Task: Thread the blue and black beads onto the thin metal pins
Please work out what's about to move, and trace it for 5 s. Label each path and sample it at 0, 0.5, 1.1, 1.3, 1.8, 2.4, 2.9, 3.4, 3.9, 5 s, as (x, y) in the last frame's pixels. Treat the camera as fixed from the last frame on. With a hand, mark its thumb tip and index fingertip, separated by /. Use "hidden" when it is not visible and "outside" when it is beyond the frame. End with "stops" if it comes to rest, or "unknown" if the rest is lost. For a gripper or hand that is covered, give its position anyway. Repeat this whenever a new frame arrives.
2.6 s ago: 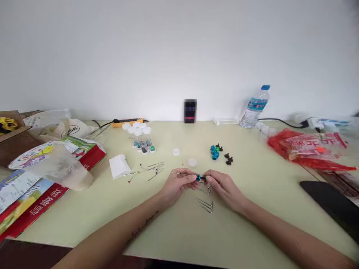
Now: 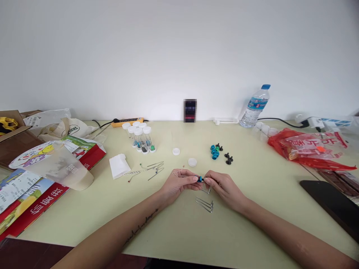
right hand: (206, 178)/(207, 186) (206, 176)/(204, 183) (204, 179)/(204, 179) (204, 181)/(202, 180) (204, 178)/(204, 182) (206, 177)/(205, 184) (204, 179)/(205, 180) stops

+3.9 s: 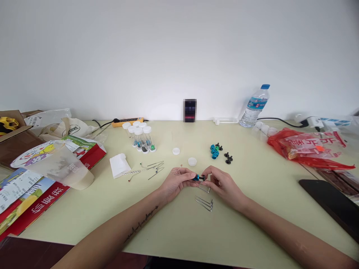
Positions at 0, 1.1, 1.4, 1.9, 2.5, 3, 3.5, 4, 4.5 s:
right hand: (203, 180)/(205, 180) (204, 179)/(205, 180) (204, 178)/(205, 181) (208, 175)/(203, 173) (210, 174)/(201, 173) (207, 175)/(206, 183) (205, 177)/(206, 184) (205, 177)/(205, 181) (205, 178)/(204, 178)

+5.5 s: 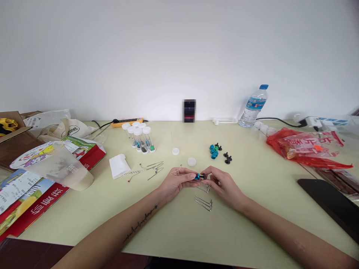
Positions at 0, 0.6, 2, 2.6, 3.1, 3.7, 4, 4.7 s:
right hand: (204, 178)/(204, 179) (204, 178)/(205, 184) (204, 178)/(204, 178) (205, 177)/(207, 186) (204, 178)/(204, 181) (204, 178)/(202, 174) (204, 178)/(203, 177) (204, 178)/(206, 182)

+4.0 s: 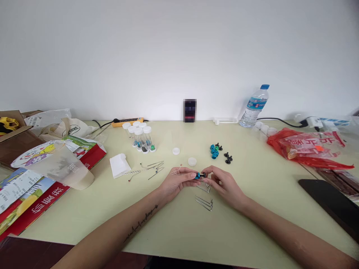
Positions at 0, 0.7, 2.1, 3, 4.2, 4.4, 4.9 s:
right hand: (205, 178)/(203, 177) (204, 178)/(206, 182) (211, 173)/(203, 174) (205, 177)/(204, 177) stops

